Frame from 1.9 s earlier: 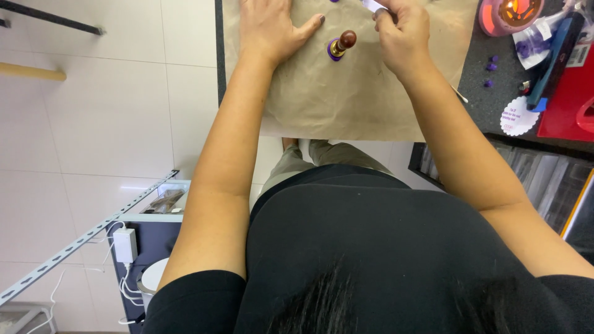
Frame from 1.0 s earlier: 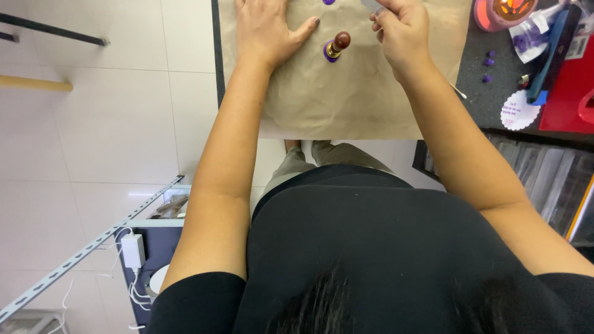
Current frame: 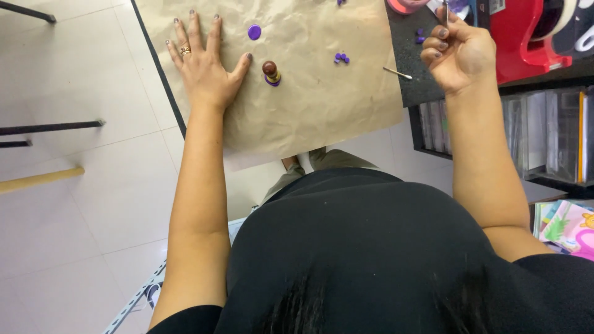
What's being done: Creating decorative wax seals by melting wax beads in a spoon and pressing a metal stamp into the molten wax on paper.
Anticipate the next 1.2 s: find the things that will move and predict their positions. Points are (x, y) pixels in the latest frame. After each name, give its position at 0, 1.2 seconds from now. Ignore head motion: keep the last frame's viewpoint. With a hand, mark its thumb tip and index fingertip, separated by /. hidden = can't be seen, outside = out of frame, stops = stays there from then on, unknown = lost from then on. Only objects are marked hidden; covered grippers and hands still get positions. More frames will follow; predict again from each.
metal wax melting spoon: (446, 9) (431, 12)
right hand: (448, 21)/(442, 13) (435, 25)/(437, 16)

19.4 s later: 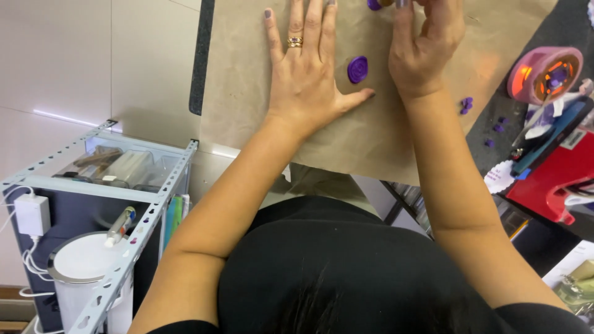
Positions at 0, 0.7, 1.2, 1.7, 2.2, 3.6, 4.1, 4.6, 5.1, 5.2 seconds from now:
right hand: outside outside outside/(402, 0) outside outside outside outside outside stops

